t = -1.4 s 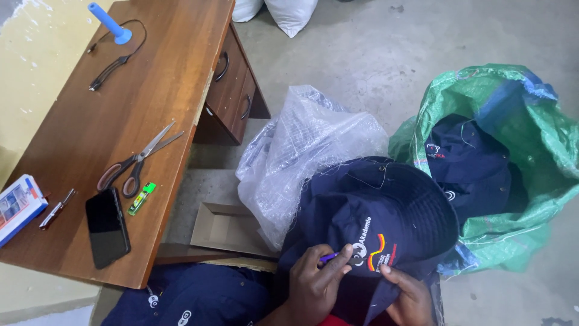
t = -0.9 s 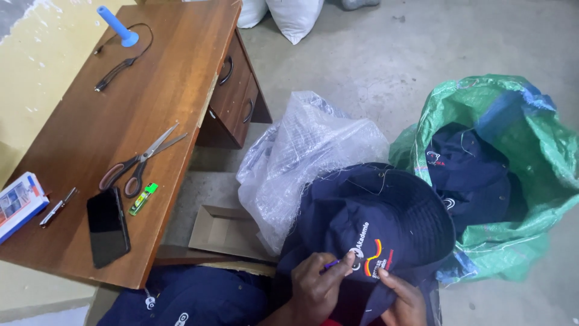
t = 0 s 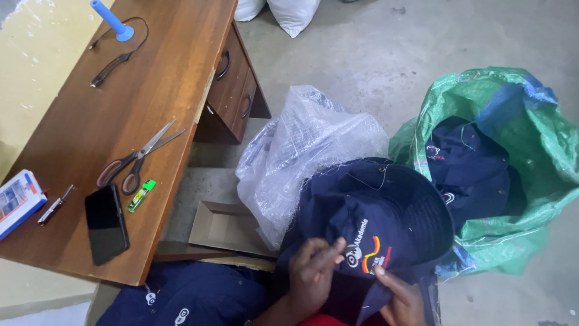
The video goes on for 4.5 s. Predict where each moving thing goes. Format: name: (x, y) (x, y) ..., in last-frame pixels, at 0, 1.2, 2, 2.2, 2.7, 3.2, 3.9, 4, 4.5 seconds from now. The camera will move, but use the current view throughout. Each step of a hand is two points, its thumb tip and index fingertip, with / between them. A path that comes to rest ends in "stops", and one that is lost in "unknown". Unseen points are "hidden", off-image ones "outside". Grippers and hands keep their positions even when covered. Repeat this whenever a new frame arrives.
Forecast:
left hand: (338, 252)/(340, 239) (357, 268)/(346, 251) (359, 280)/(349, 260) (347, 270)/(339, 252) (350, 264)/(342, 251) (354, 268)/(345, 251) (360, 269)/(350, 253) stops
right hand: (377, 265)/(376, 238) (365, 264)/(367, 242) (368, 260)/(372, 235) (371, 260)/(374, 238) (368, 266)/(378, 239) (368, 265)/(379, 236) (361, 270)/(374, 246) (359, 273)/(369, 250) (359, 267)/(370, 244)

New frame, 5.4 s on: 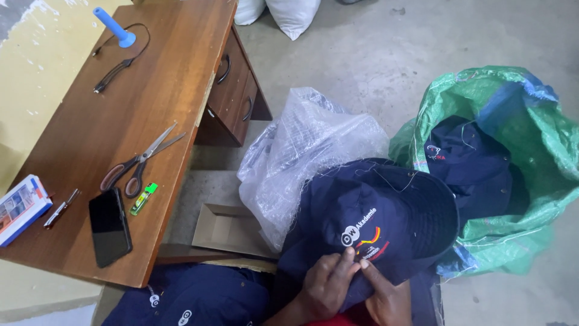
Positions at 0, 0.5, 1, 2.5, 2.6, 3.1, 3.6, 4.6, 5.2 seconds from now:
purple thread snips: hidden hidden hidden (355, 255) (356, 254) (358, 259) (358, 265) (362, 266) (358, 269)
left hand: (356, 264)/(349, 252) (355, 264)/(350, 254) (352, 271)/(343, 234) (355, 257)/(352, 235) (357, 257)/(354, 237) (356, 257)/(357, 239) (360, 267)/(361, 246) (363, 271)/(361, 247) (359, 269)/(357, 250)
right hand: (361, 264)/(373, 238) (361, 262)/(374, 237) (359, 262)/(374, 238) (367, 257)/(370, 230) (366, 259)/(371, 229) (367, 263)/(370, 232) (391, 263)/(382, 235) (401, 253)/(378, 244) (399, 254)/(375, 244)

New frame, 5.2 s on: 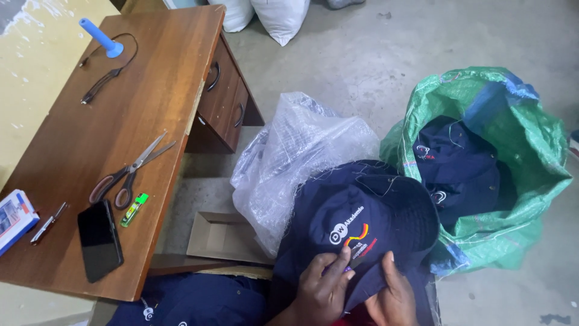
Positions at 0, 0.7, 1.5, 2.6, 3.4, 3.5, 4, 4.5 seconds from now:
right hand: (389, 252)/(365, 243) (388, 254)/(368, 246) (380, 252)/(378, 239) (381, 253)/(382, 239) (389, 261)/(374, 252) (392, 257)/(368, 245) (389, 255)/(365, 241) (388, 253)/(364, 238)

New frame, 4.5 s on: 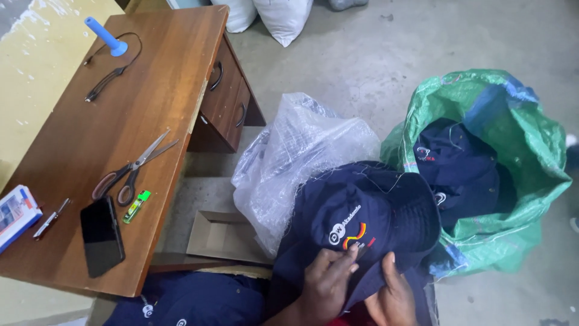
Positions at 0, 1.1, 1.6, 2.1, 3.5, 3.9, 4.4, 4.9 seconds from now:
navy bucket hat with embroidered logos: (373, 230) (367, 225) (379, 227) (391, 230) (394, 226) stops
green lighter: (136, 206) (136, 206) (136, 206) (143, 195) (353, 244) (356, 246) (358, 249) (355, 244)
left hand: (351, 260)/(354, 248) (318, 257)/(329, 242) (158, 216)/(142, 207) (155, 200)/(144, 191) (343, 234)/(350, 256) (346, 240)/(339, 259) (348, 239)/(343, 262) (343, 235)/(340, 257)
right hand: (390, 254)/(366, 239) (364, 277)/(367, 249) unknown

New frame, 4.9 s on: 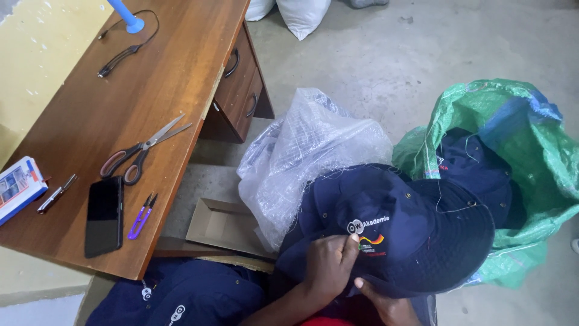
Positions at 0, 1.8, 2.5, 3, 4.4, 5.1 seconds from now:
navy bucket hat with embroidered logos: (407, 232) hidden hidden hidden (377, 264) (366, 241)
green lighter: (364, 245) (351, 231) (348, 233) (351, 229) hidden (307, 255)
left hand: (354, 236)/(349, 257) (348, 219)/(341, 240) (347, 214)/(337, 238) (367, 271)/(350, 214) (340, 319)/(334, 320) (334, 243)/(318, 250)

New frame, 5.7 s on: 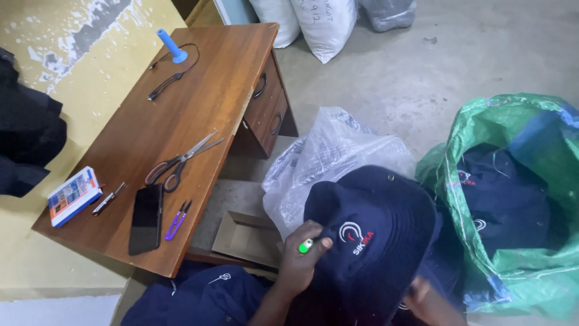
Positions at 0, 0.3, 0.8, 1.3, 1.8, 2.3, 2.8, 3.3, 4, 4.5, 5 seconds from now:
navy bucket hat with embroidered logos: (371, 240) (393, 249) (316, 258) (241, 267) stops
green lighter: (305, 246) (336, 260) (288, 283) (250, 301) (346, 191) (351, 250) (313, 211) (303, 215) (310, 208) (312, 207) (392, 289)
navy bucket hat with embroidered logos: hidden hidden (375, 287) (375, 287) (375, 287) (373, 287) (376, 243) (359, 211) (367, 186) (384, 221) (390, 220)
navy bucket hat with embroidered logos: hidden hidden (388, 209) (388, 209) (404, 201) (387, 210) (420, 215) (420, 215) (420, 215) hidden hidden
left hand: (330, 238)/(326, 244) (354, 244)/(346, 243) unknown
right hand: (396, 293)/(387, 270) (423, 256)/(398, 250) (429, 235)/(421, 229) (424, 248)/(438, 244) (422, 267)/(418, 258) (418, 237)/(417, 233) (442, 263)/(436, 254) (404, 261)/(411, 245) (373, 228)/(398, 188) (447, 255)/(429, 238) (444, 267)/(446, 246)

